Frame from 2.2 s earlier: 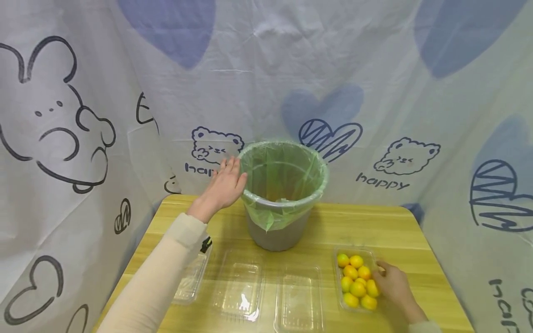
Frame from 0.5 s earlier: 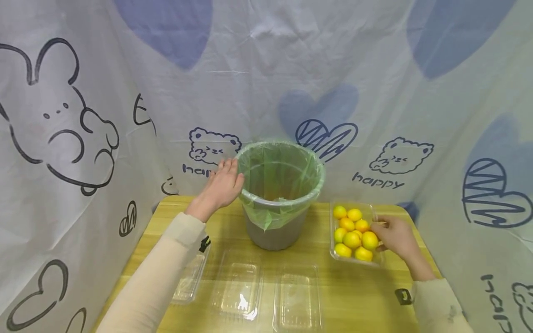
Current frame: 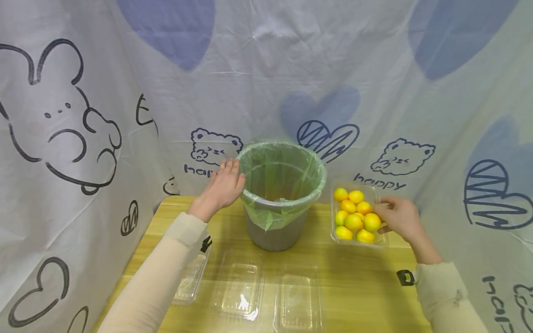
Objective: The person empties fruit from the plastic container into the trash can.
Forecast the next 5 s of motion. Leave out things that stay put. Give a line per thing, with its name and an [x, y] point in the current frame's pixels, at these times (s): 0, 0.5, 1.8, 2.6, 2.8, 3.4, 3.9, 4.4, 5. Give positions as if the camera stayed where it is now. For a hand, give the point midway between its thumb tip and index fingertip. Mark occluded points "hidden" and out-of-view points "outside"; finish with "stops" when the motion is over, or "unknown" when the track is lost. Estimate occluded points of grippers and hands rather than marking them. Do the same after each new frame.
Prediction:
clear plastic container: [357, 216] [360, 199] [308, 150] [293, 144] stops
bunch of small yellow fruits: [356, 216] [358, 200] [309, 154] [293, 147] stops
right hand: [366, 202] [367, 188] [325, 145] [310, 138] [309, 137] stops

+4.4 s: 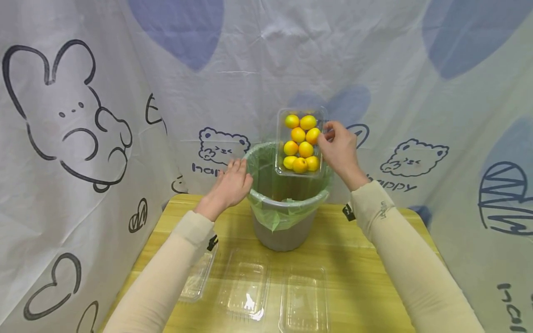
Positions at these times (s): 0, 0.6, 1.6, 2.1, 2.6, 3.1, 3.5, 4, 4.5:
bunch of small yellow fruits: [301, 145] [300, 144] [299, 143] [295, 161] [297, 159] [298, 158] [296, 155] stops

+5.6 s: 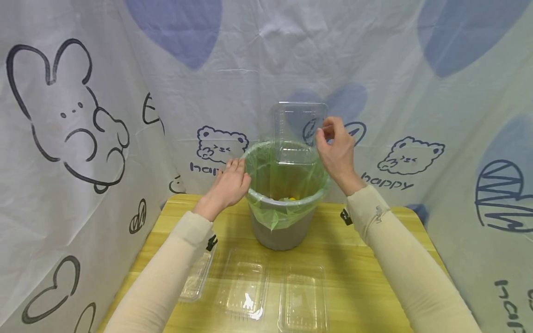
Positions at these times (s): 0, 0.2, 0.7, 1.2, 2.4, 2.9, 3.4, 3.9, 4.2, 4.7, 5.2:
clear plastic container: [301, 133] [304, 132] [312, 133] [326, 135] [362, 157] [361, 179] [360, 210] [360, 243] [358, 254] [356, 273] [354, 280]
right hand: [317, 130] [320, 130] [329, 127] [345, 129] [379, 154] [378, 175] [376, 203] [371, 232] [368, 242] [365, 257] [362, 265]

